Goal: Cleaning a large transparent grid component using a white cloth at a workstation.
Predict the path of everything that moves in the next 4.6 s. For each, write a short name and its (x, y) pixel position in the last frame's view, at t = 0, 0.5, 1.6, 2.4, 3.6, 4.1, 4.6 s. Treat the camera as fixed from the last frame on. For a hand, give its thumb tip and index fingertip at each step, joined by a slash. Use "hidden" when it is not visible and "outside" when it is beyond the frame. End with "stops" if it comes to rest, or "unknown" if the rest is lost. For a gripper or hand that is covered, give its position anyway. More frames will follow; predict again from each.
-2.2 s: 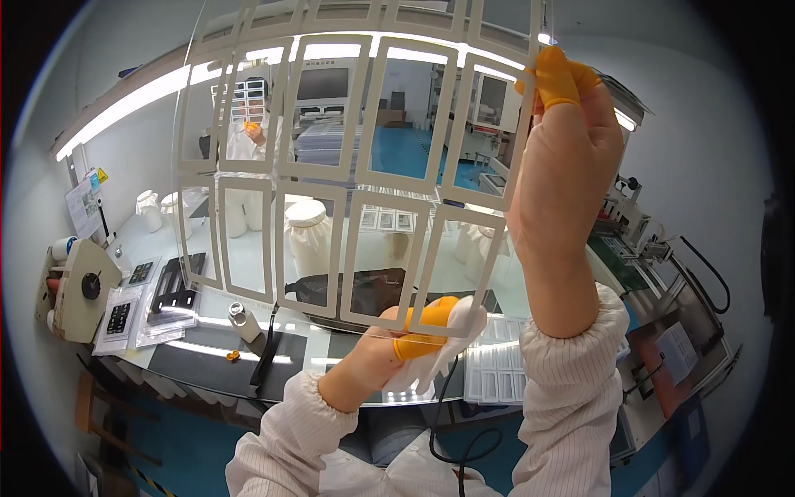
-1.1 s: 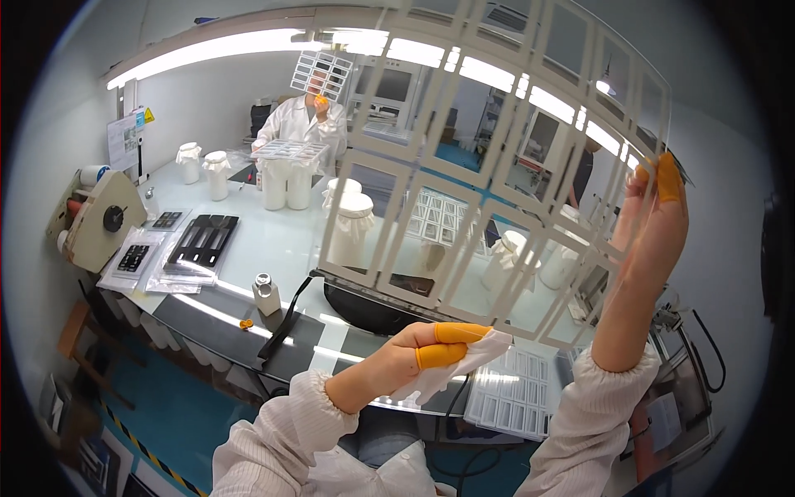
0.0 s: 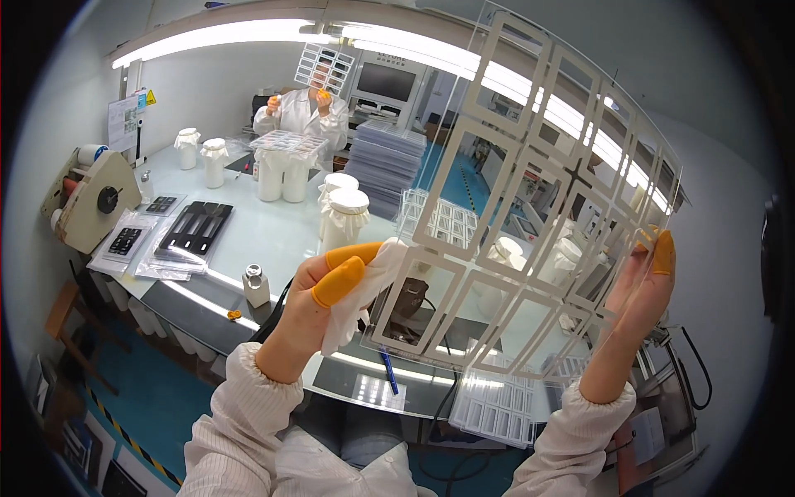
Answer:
transparent grid sheet with white frames: (540, 217) (533, 241) (539, 245) (536, 261) (457, 298) (479, 273) (476, 267)
white cloth: (363, 292) (384, 281) (370, 260) (378, 305) (346, 322) (357, 293) hidden
left hand: (341, 267)/(372, 249) (354, 225)/(405, 231) (323, 211)/(399, 209) (392, 270)/(411, 247) (349, 296)/(355, 284) (364, 290)/(359, 282) (431, 339)/(414, 342)
right hand: (668, 244)/(658, 233) (659, 256)/(652, 238) (656, 267)/(652, 251) (647, 275)/(642, 260) (609, 333)/(607, 317) (615, 306)/(615, 296) (551, 261)/(550, 268)

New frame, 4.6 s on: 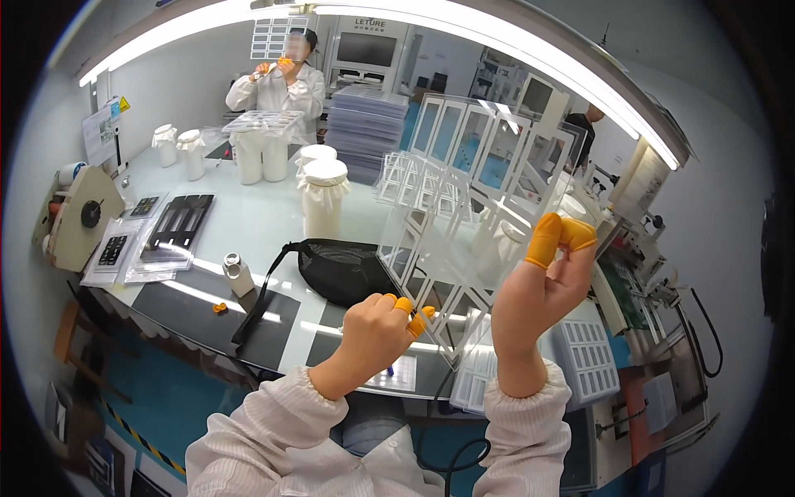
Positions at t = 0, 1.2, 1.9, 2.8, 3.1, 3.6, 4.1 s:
transparent grid sheet with white frames: (466, 230) (492, 362) stops
white cloth: hidden (404, 231) (402, 233) (319, 306) (241, 237) (247, 256) (242, 261)
transparent grid sheet with white frames: (586, 360) (586, 360) (592, 350) (517, 370) (514, 367) (519, 372) (551, 314)
left hand: (420, 316)/(401, 322) (420, 203)/(414, 219) (421, 204)/(411, 220) (330, 285)/(329, 297) (234, 241)/(234, 236) (247, 252)/(247, 239) (337, 271)/(346, 258)
right hand: (552, 220)/(551, 230) (496, 395)/(508, 382) (579, 368)/(592, 366) (566, 388)/(558, 397) (544, 390)/(549, 403) (553, 392)/(556, 397) (591, 346)/(595, 348)

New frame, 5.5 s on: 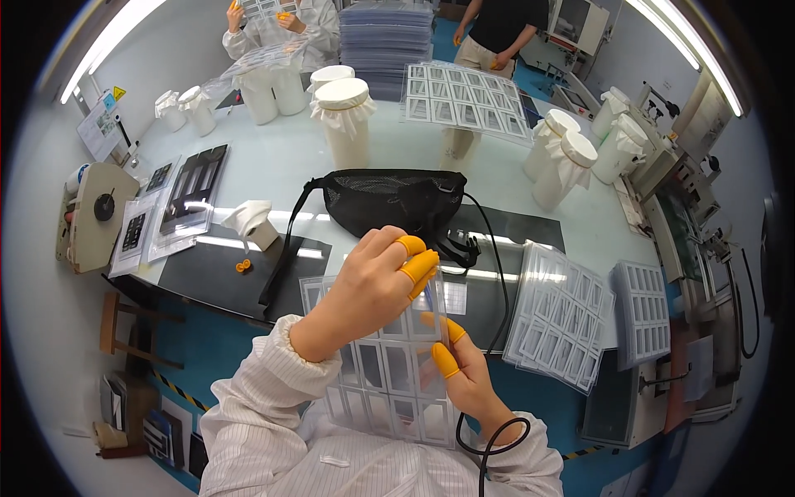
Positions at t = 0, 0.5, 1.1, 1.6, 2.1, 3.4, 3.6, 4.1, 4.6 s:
transparent grid sheet with white frames: (383, 354) (382, 355) (378, 345) (376, 349) (375, 352) (376, 233) (402, 219) (372, 251) (311, 165)
transparent grid sheet with white frames: hidden hidden hidden (579, 322) (556, 321) stops
clear protective film: hidden hidden hidden hidden hidden (277, 415) (277, 393) hidden hidden
left hand: (428, 278)/(428, 259) (397, 342)/(401, 329) (356, 369)/(354, 364) (367, 374)/(367, 367) (379, 378)/(380, 369) (265, 440)/(261, 443) (293, 430)/(291, 428) (257, 303)/(279, 283) (328, 314)/(307, 303)
right hand: (438, 349)/(431, 319) (435, 346)/(427, 326) (431, 330)/(420, 326) (630, 338)/(623, 331) (571, 288)/(569, 276) (501, 157)/(487, 150) (530, 154)/(515, 135) (532, 161)/(515, 161) (276, 225)/(317, 204)

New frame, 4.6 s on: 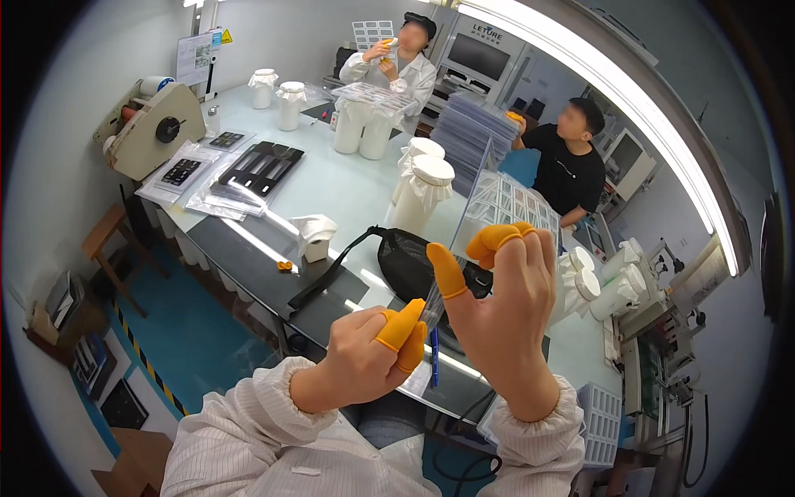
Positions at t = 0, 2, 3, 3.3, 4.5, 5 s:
white cloth: (314, 227) (314, 227) (314, 227) hidden (319, 236) (328, 237)
transparent grid sheet with white frames: (478, 236) (619, 163) (561, 168) (550, 178) (595, 183) (628, 152)
clear protective film: hidden (262, 383) (252, 414) hidden hidden hidden
left hand: (422, 332)/(414, 318) (238, 406)/(234, 398) (268, 420)/(271, 417) (335, 230)/(335, 229) (312, 236)/(316, 229) (329, 226)/(338, 215)
right hand: (446, 259)/(485, 261) (735, 242)/(738, 219) (690, 212)/(691, 190) (681, 214)/(680, 196) (701, 245)/(707, 226) (749, 239)/(749, 223)

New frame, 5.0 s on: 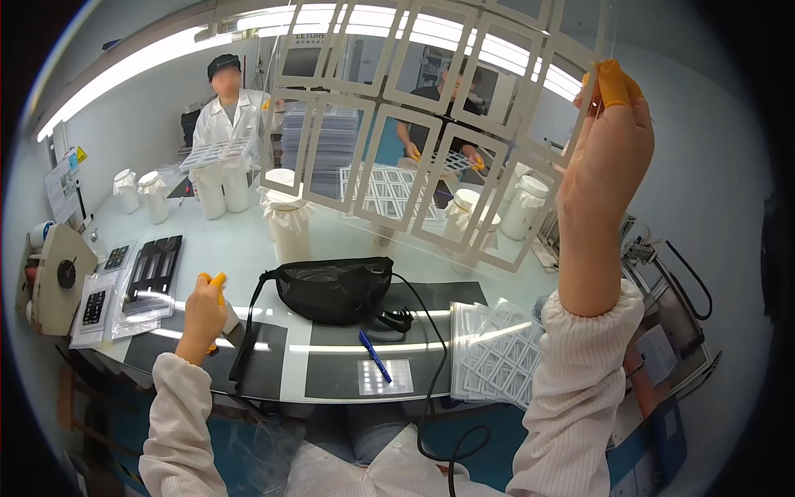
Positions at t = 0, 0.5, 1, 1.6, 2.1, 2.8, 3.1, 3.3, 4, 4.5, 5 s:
white cloth: (226, 304) (389, 261) (411, 348) (407, 353) (505, 235) (472, 298) (480, 262) (469, 330) (490, 314) (465, 374) (455, 349)
transparent grid sheet with white frames: (422, 87) (415, 74) (429, 86) (406, 82) (404, 70) (406, 80) (408, 90) (403, 90) (366, 97) (387, 101) (377, 112)
left hand: (221, 294)/(223, 281) (367, 325)/(390, 271) (456, 325)/(445, 229) (442, 320)/(435, 294) (450, 304)/(487, 241) (448, 335)/(454, 311) (430, 314)/(475, 264) (435, 365)/(453, 340) (446, 311)/(476, 266) (433, 361)/(459, 340) (428, 334)/(450, 304)
right hand: (608, 89)/(601, 74) (626, 69)/(615, 54) (643, 72)/(631, 59) (633, 87)/(624, 61) (630, 81)/(624, 55) (618, 103)/(613, 75) (620, 102)/(614, 75) (618, 102)/(610, 81) (592, 105)/(588, 84) (596, 109)/(593, 94) (591, 106)/(581, 94)

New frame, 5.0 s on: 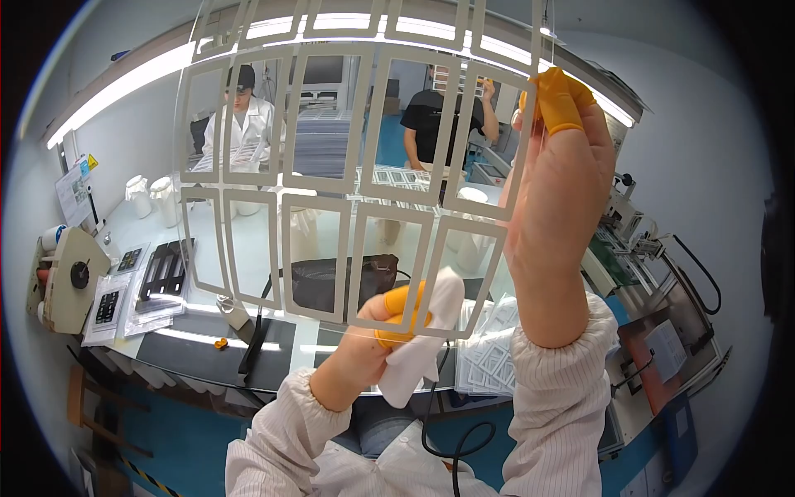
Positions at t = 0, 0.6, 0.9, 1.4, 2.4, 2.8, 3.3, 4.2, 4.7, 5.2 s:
white cloth: (422, 338) (426, 346) (420, 313) (389, 376) (425, 315) (439, 300) (394, 331) (476, 243) (428, 312) (386, 338)
transparent grid sheet with white frames: (342, 118) (348, 129) (330, 132) (332, 160) (325, 197) (316, 206) (325, 218) (358, 199) (366, 226) (360, 261)
left hand: (407, 325)/(431, 297) (410, 335)/(434, 302) (397, 298)/(423, 271) (379, 351)/(403, 340) (421, 285)/(437, 270) (423, 278)/(444, 250) (397, 292)/(409, 286) (444, 304)/(472, 249) (407, 359)/(432, 316) (373, 387)/(391, 351)
right hand: (552, 90)/(542, 79) (534, 114)/(531, 91) (534, 123)/(530, 91) (533, 127)/(530, 104) (533, 152)/(530, 135) (522, 159)/(519, 141) (514, 190)/(522, 158) (539, 181)/(548, 163) (527, 236)/(532, 217) (521, 273)/(534, 253)

